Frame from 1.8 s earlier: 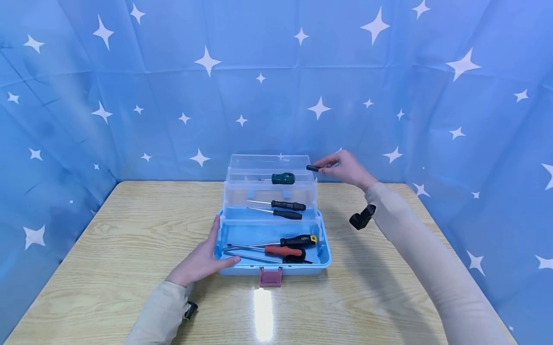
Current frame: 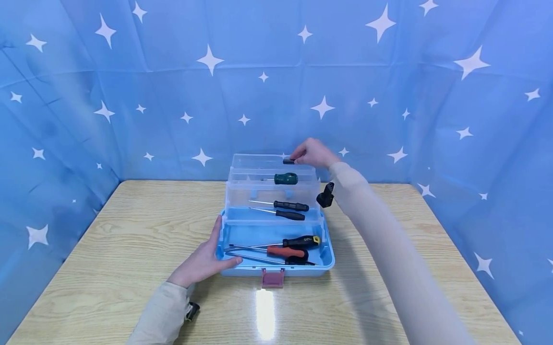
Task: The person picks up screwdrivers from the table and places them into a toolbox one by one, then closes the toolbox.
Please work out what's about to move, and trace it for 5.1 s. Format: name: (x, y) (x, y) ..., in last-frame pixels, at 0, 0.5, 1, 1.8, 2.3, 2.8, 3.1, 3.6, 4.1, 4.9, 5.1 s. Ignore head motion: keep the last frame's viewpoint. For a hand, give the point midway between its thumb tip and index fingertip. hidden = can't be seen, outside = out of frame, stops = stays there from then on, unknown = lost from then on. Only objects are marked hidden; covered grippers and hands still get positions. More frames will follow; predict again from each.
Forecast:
small black screwdriver: (292, 161) (282, 164) (275, 165) (276, 169) stops
right hand: (299, 161) (289, 163) (284, 164) (283, 165) (288, 168) (295, 176) (308, 182) (327, 186) (332, 195) (325, 191) (324, 192)

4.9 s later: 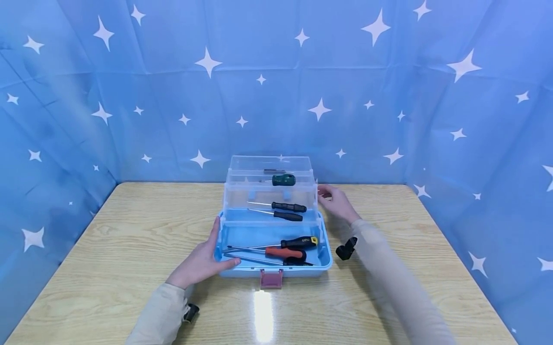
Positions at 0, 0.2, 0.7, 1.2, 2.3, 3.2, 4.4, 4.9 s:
left hand: (234, 237) (234, 237) (215, 217) (219, 205) (232, 196) (232, 196) (230, 188) (229, 187)

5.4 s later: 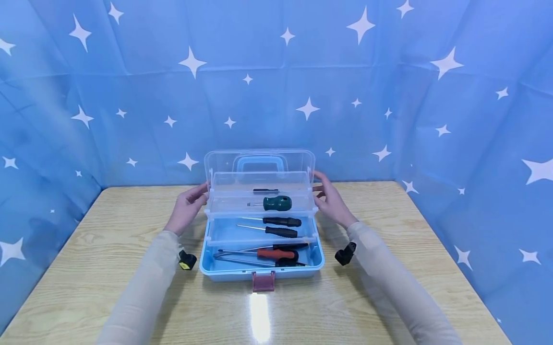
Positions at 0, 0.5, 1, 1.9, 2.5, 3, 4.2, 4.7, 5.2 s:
blue toolbox with clear lid: (261, 219) (261, 220) (261, 221) (261, 223) (262, 229) (262, 234) (270, 217) stops
left hand: (215, 186) (210, 182) (210, 180) (210, 182) (212, 189) (213, 203) (227, 216) (228, 211) (240, 210)
right hand: (315, 183) (321, 181) (324, 176) (325, 182) (327, 183) (321, 197) (325, 213) (327, 214) (320, 255)

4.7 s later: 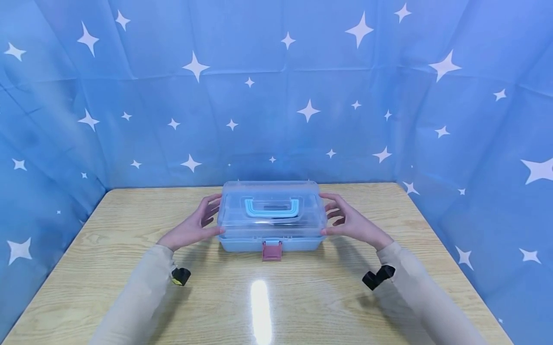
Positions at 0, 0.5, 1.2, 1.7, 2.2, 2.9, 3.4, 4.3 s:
left hand: (230, 212) (241, 210) (245, 207) (242, 198) stops
right hand: (328, 214) (321, 255) (293, 261) (291, 255) (289, 241) stops

